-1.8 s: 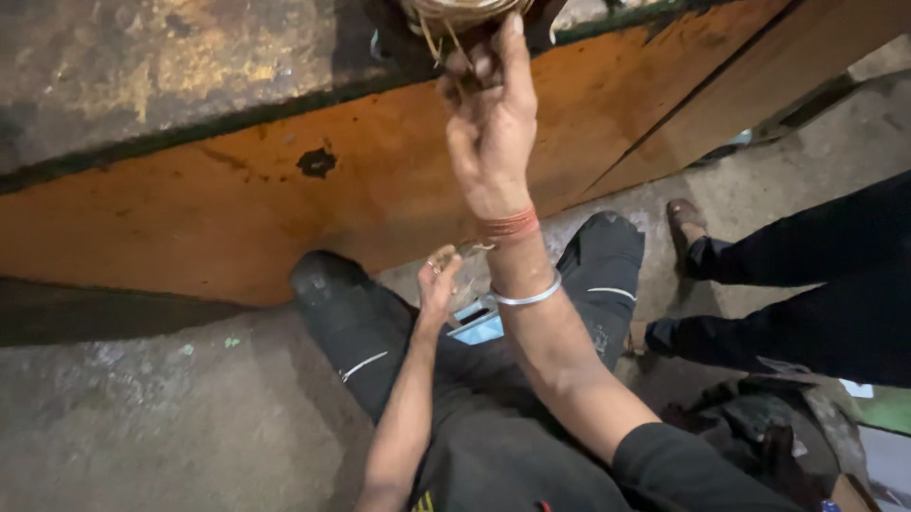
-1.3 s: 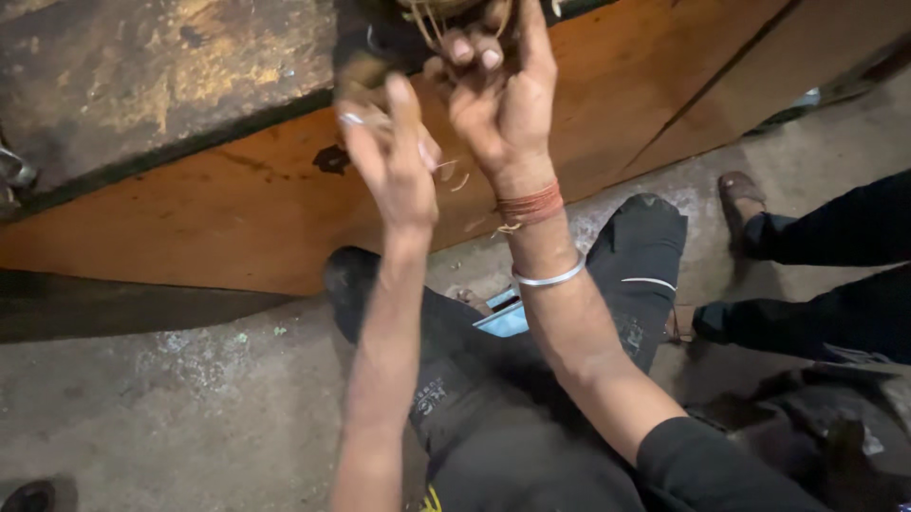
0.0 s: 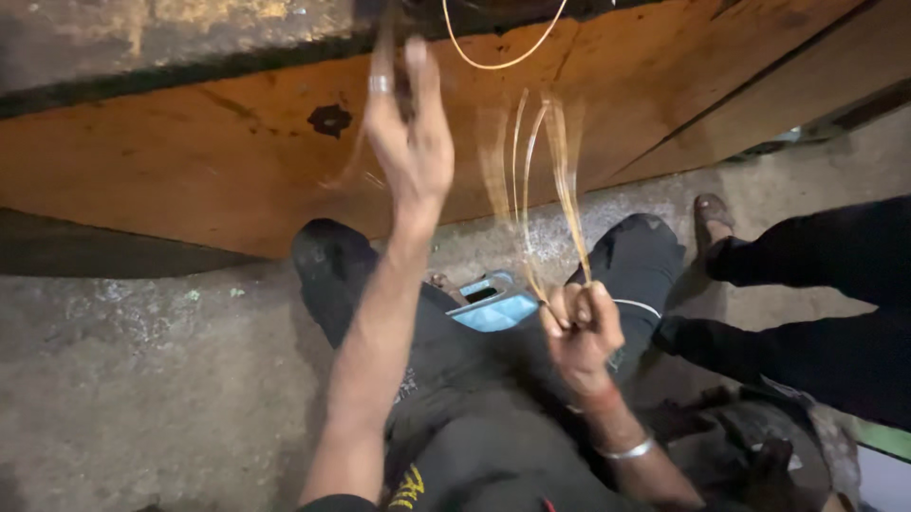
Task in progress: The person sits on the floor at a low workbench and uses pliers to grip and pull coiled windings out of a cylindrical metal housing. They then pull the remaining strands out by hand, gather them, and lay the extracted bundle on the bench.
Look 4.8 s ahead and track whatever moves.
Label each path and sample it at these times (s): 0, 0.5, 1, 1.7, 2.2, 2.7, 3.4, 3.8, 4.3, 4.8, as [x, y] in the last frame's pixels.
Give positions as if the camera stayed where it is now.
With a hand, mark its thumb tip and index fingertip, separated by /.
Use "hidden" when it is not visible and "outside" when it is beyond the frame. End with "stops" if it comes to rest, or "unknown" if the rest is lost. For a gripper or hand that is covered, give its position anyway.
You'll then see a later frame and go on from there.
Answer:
bundle of copper wire strands: [391, 107] [484, 251] [471, 254] [471, 244] [466, 247] [462, 253] [459, 243] [466, 237] [461, 240] [464, 258]
left hand: [420, 66]/[413, 38] [470, 230]/[477, 213] [480, 229]/[482, 217] [481, 232]/[485, 215] [482, 225]/[483, 214] [464, 227]/[468, 219] [469, 226]/[469, 213] [478, 227]/[481, 217] [464, 227]/[468, 223] [460, 230]/[470, 234]
right hand: [597, 286]/[584, 319] [475, 262]/[475, 243] [573, 121]/[534, 63] [574, 64]/[528, 46] [602, 202]/[572, 244] [565, 268]/[555, 285] [524, 139]/[510, 122] outside [566, 261]/[558, 289] [459, 296]/[480, 308]

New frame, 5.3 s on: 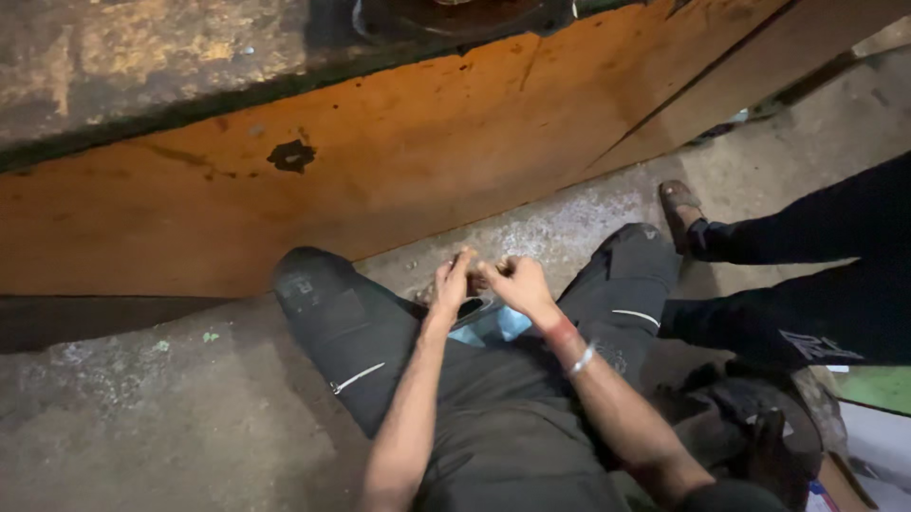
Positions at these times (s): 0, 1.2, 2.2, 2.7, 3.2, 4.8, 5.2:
bundle of copper wire strands: [473, 277] [448, 252] [447, 250] [417, 212] hidden hidden [445, 262]
left hand: [465, 248]/[477, 255] [449, 242]/[452, 242] [454, 231]/[455, 228] [445, 219]/[444, 212] outside/[357, 26] unknown
right hand: [485, 266]/[503, 276] [504, 8]/outside outside/[510, 19] [549, 1]/[509, 0] outside/[512, 53] [614, 313]/[606, 353] [567, 315]/[576, 334]

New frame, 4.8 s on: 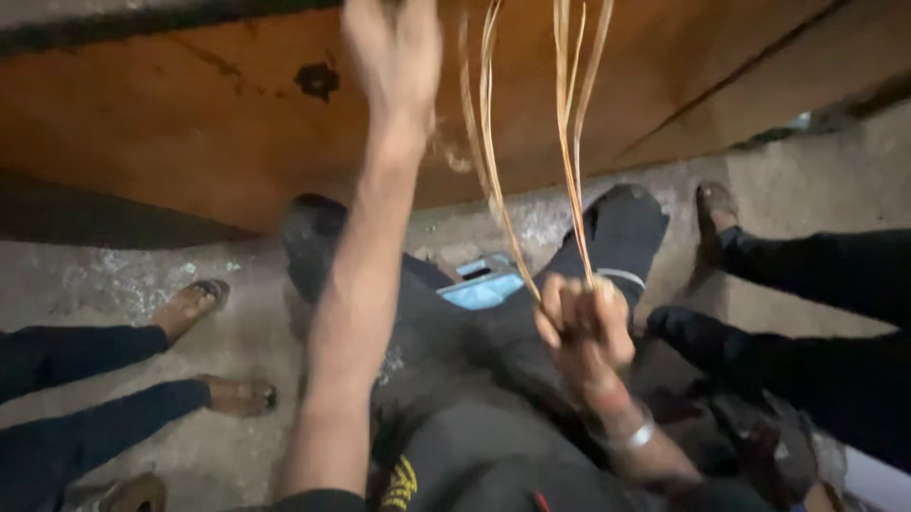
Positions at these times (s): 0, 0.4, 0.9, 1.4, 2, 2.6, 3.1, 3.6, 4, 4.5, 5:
bundle of copper wire strands: hidden [454, 218] [472, 213] [457, 219] [463, 218] outside outside outside [310, 60] [297, 130] hidden
right hand: [606, 286]/[593, 326] [566, 289]/[572, 310] [470, 214]/[474, 215] [457, 231]/[457, 220] [567, 110]/[541, 80] outside outside outside [560, 24]/[501, 93] [552, 91]/[495, 123] [565, 102]/[525, 109]

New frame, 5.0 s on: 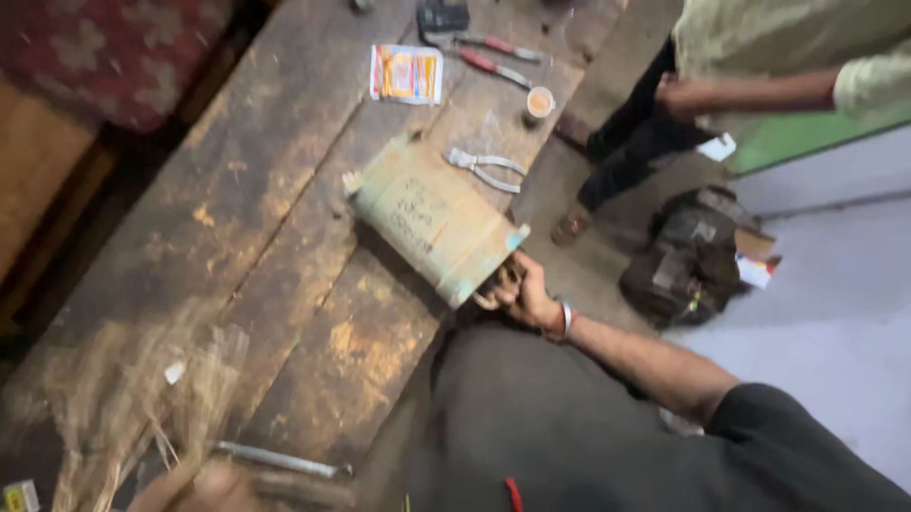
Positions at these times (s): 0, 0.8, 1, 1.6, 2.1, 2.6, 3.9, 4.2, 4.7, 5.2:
pale green cylindrical motor housing: [434, 223] [467, 196] [472, 194] [464, 191] [467, 190] [448, 210] [424, 215] [432, 213] [429, 220] [411, 205]
bundle of copper wire strands: [149, 405] [261, 332] [258, 332] [249, 330] [257, 302] [236, 300] [251, 292] stops
left hand: [227, 401]/[195, 410] [368, 340]/[355, 320] [369, 338]/[355, 322] [334, 341]/[288, 352] [351, 286]/[298, 285] [356, 296]/[291, 289] [476, 283]/[487, 260] [490, 281]/[497, 248] [494, 277]/[505, 249] [404, 201]/[390, 168]
right hand: [514, 249]/[505, 267] [539, 231]/[549, 252] [543, 231]/[552, 256] [539, 226]/[538, 254] [540, 226]/[529, 253] [530, 241]/[518, 265] [512, 244]/[522, 284] [535, 231]/[531, 277] [539, 229]/[530, 275] [451, 199]/[442, 210]

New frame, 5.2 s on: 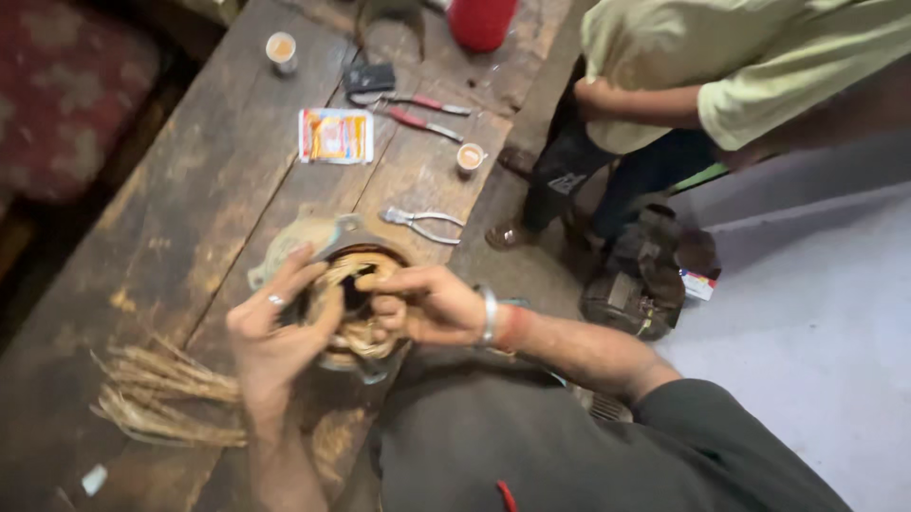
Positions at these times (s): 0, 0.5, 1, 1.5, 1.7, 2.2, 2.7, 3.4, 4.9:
pale green cylindrical motor housing: [342, 292] [312, 279] [311, 265] stops
bundle of copper wire strands: [171, 398] [171, 398] [171, 398] [171, 398] [171, 398] [171, 398] [171, 398] [171, 398] [203, 409]
left hand: [332, 290]/[315, 260] [271, 267]/[258, 258] [305, 312]/[302, 311] [321, 278]/[311, 284] [342, 296]/[328, 295] [300, 300]/[297, 279] [320, 277]/[325, 302] [323, 334]/[316, 326] [270, 441]/[238, 466]
right hand: [382, 280]/[373, 292] [341, 269]/[314, 271] [336, 284]/[322, 241] [336, 268]/[312, 257] [318, 253]/[322, 263] [288, 264]/[302, 276] [332, 238]/[329, 255] [268, 314]/[309, 291] [240, 365]/[241, 387]

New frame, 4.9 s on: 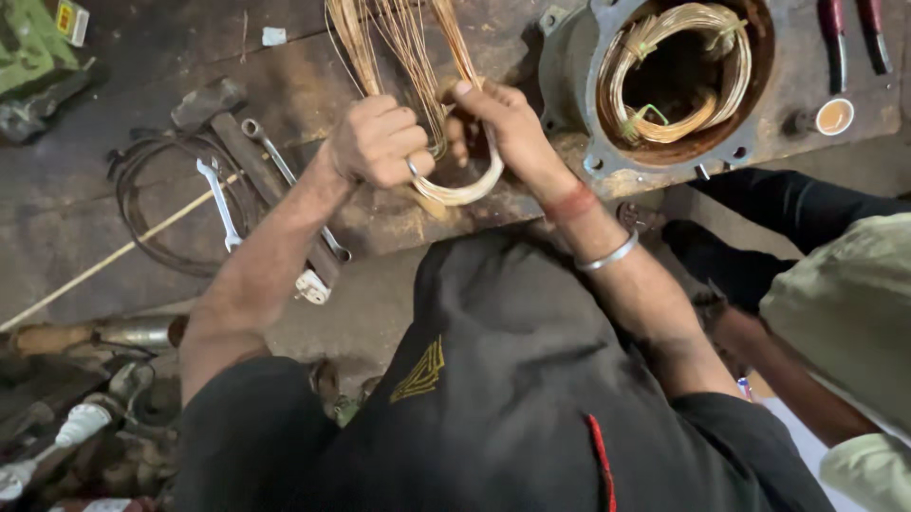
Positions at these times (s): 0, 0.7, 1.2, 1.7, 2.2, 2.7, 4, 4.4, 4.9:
bundle of copper wire strands: [406, 85] [385, 65] [367, 90] [348, 141] [373, 151] [316, 139] [263, 148] [324, 59] [403, 45]
left hand: [423, 167]/[394, 159] [393, 96]/[332, 65] [331, 101]/[333, 91] [368, 136]/[378, 117] [374, 150]/[355, 162] [322, 122]/[334, 113] [284, 129]/[292, 144] [315, 125]/[294, 82] [546, 134]/[540, 6]
right hand: [469, 84]/[441, 101] [418, 104]/[451, 78] [429, 91]/[426, 111] [404, 143]/[434, 153] [423, 127]/[436, 146] [398, 128]/[435, 143] [376, 148]/[417, 123] [539, 231]/[558, 223] [669, 189]/[714, 185]

